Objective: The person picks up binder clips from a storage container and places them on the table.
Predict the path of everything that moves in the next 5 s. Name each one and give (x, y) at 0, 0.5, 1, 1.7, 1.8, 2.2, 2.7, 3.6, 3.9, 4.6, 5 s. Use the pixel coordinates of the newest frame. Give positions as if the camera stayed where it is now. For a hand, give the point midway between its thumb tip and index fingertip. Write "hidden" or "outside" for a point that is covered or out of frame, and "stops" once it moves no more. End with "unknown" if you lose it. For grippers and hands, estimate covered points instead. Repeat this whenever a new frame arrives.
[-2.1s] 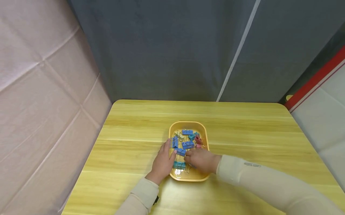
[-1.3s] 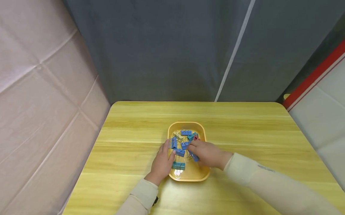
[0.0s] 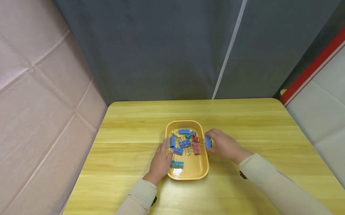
blue binder clip: (208, 142) (214, 140) (216, 141) (213, 143) (213, 143) (210, 145) (209, 145) (209, 146) (209, 146) (211, 147) (212, 147)
right hand: (207, 143) (213, 142) (216, 142) (214, 145) (214, 145) (212, 147) (211, 148) (212, 149) (212, 150) (212, 143) (213, 138)

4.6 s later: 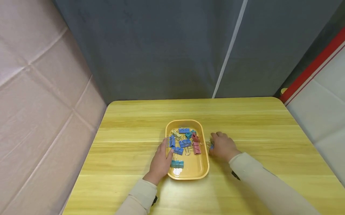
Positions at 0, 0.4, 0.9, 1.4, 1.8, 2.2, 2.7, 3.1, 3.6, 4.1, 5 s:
right hand: (212, 143) (213, 138) (212, 132) (202, 135) (195, 141) (191, 148) (185, 161) (182, 165) (178, 167) (176, 169) (175, 168)

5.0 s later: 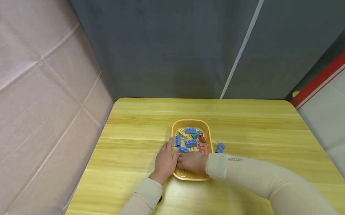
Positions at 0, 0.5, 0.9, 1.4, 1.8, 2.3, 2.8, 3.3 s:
large teal binder clip: hidden hidden hidden (188, 166) (193, 161) (197, 151) (202, 143) (208, 138)
right hand: (179, 168) (178, 167) (180, 168) (185, 164) (191, 157) (196, 150) (200, 143) (207, 138)

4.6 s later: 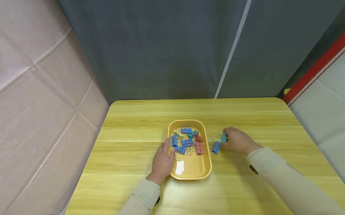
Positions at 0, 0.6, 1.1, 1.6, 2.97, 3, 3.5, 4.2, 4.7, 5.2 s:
large teal binder clip: (224, 138) (227, 141) (228, 143) (229, 144) (226, 146) (226, 146) (225, 145) (226, 146) (227, 148) (227, 148)
right hand: (224, 139) (228, 142) (230, 145) (230, 147) (229, 149) (229, 149) (228, 148) (226, 145) (226, 140) (225, 136)

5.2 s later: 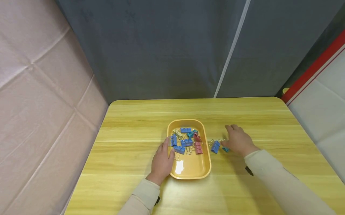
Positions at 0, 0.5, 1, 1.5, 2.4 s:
right hand: (224, 135) (221, 133) (215, 131) (207, 131) (190, 136)

